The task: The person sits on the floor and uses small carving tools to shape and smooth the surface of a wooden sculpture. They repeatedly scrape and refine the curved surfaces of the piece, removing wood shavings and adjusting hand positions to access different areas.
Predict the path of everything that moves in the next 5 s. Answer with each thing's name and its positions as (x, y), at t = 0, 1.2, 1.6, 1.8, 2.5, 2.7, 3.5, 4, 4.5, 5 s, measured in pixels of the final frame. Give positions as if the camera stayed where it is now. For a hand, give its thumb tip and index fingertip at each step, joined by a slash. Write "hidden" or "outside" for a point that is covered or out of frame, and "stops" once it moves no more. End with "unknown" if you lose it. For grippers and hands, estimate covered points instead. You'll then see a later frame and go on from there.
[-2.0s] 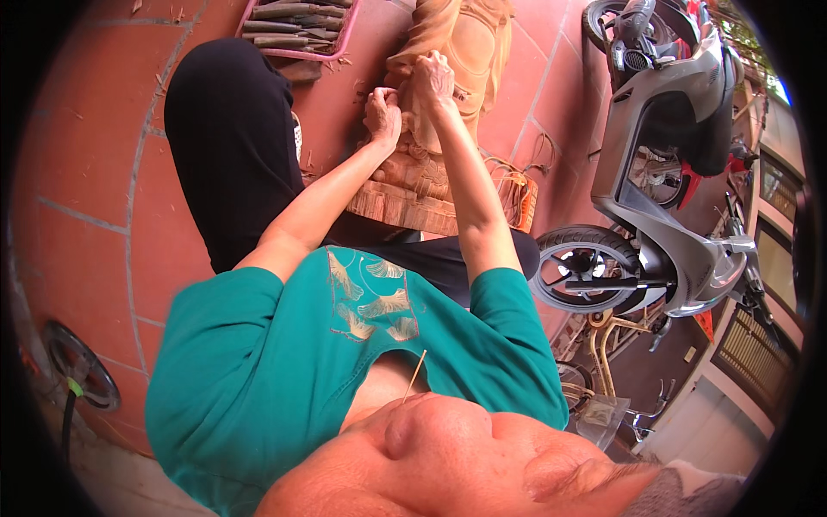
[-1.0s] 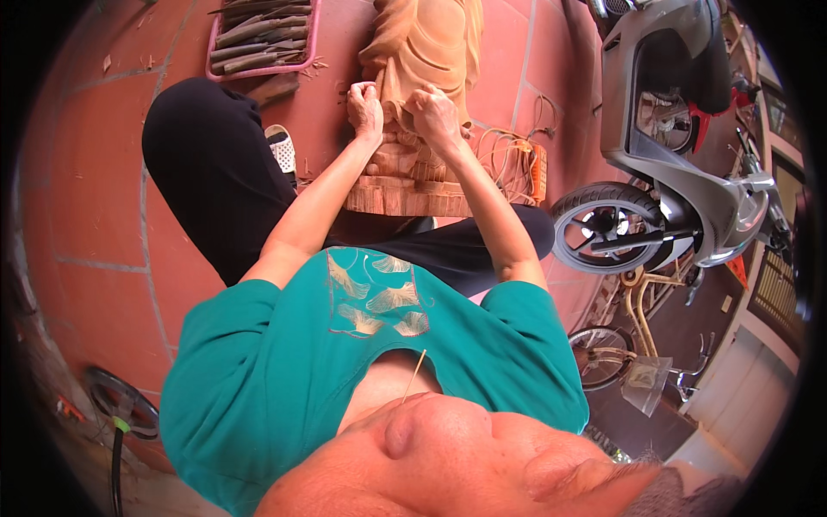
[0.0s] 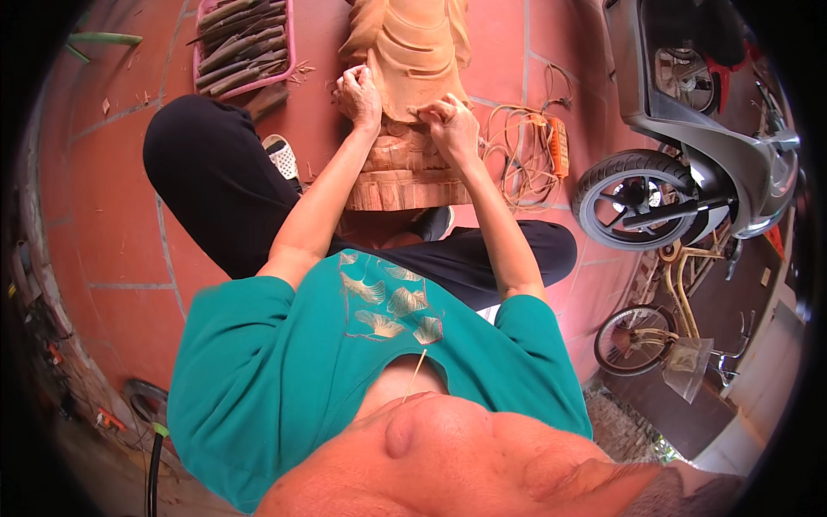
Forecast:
small wood carving chisel: (437, 120) (446, 109) (442, 125) (446, 99) (433, 90) (431, 111) (426, 84) (437, 90) (430, 111) (430, 108)
right hand: (425, 111)/(424, 108) (425, 97)/(433, 99) (419, 111)/(428, 113) (426, 82)/(433, 82) (417, 85)/(422, 84) (413, 97)/(419, 98) (401, 67)/(407, 68) (415, 75)/(420, 76) (414, 103)/(414, 102) (414, 92)/(413, 90)

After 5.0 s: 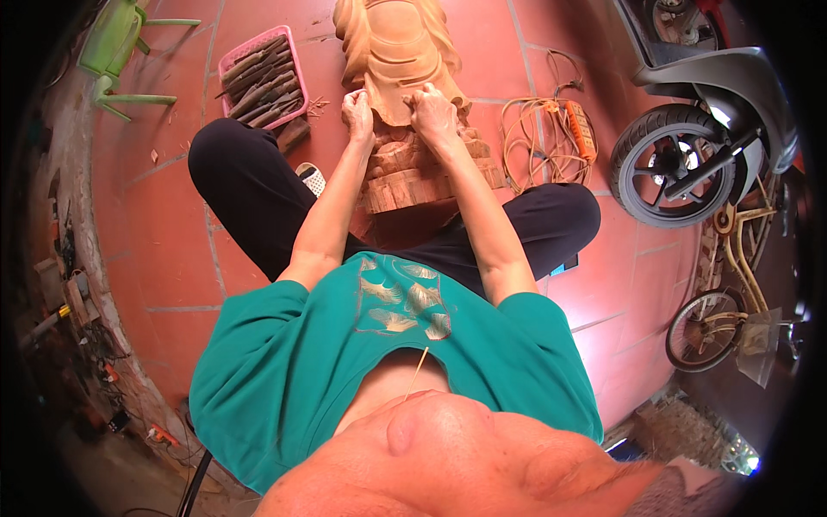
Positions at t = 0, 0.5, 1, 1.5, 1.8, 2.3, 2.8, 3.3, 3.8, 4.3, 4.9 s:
small wood carving chisel: (430, 112) (450, 95) (458, 102) (462, 106) (468, 105) (479, 95) (475, 101) (472, 114) (471, 109) (479, 91) (478, 91)
right hand: (411, 101)/(411, 101) (423, 86)/(432, 88) (429, 86)/(440, 88) (434, 89)/(445, 89) (438, 92)/(449, 93) (452, 85)/(461, 84) (446, 90)/(458, 90) (446, 104)/(457, 105) (449, 99)/(459, 102) (454, 81)/(465, 82) (454, 81)/(462, 81)

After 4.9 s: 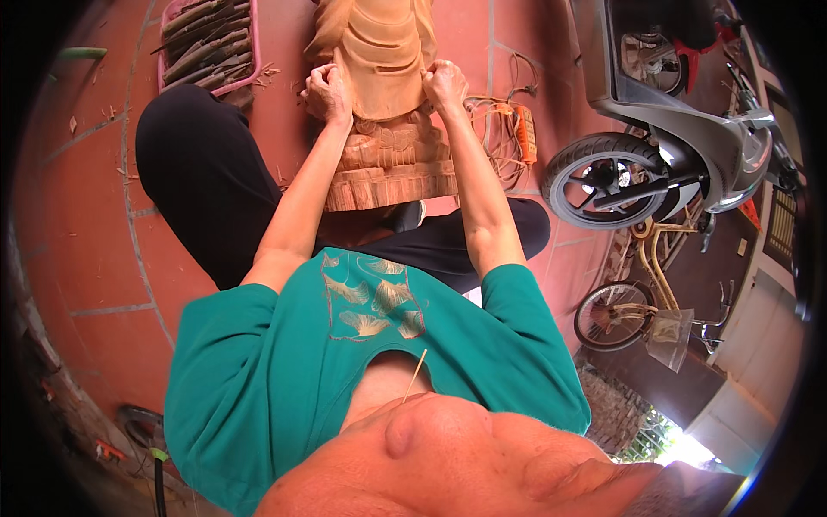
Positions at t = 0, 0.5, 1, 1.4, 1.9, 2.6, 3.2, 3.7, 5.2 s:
small wood carving chisel: (443, 85) (432, 99) (415, 110) (438, 88) (438, 86) (438, 85) (430, 82) (382, 91) (352, 61)
left hand: (334, 67)/(332, 69) (331, 68)/(329, 69) (330, 68)/(329, 69) (334, 67)/(331, 68) (333, 67)/(330, 67) (331, 65)/(330, 64) (328, 60)/(327, 55) (393, 79)/(396, 61) (381, 73)/(374, 69)
right hand: (421, 70)/(428, 72) (408, 80)/(418, 82) (394, 87)/(400, 89) (419, 66)/(423, 68) (421, 67)/(425, 68) (419, 65)/(423, 66) (419, 64)/(423, 64) (395, 62)/(398, 58) (433, 82)/(438, 79)

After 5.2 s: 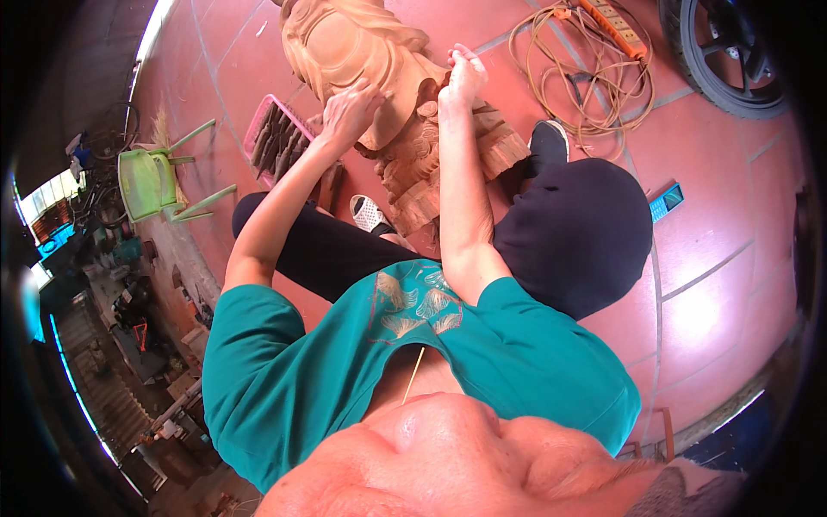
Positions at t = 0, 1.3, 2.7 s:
small wood carving chisel: (351, 109) (365, 77) (366, 87)
left hand: (384, 95)/(380, 95) (392, 64)/(389, 63) (395, 77)/(389, 78)
right hand: (452, 52)/(455, 46) (442, 51)/(441, 44) (436, 53)/(435, 46)

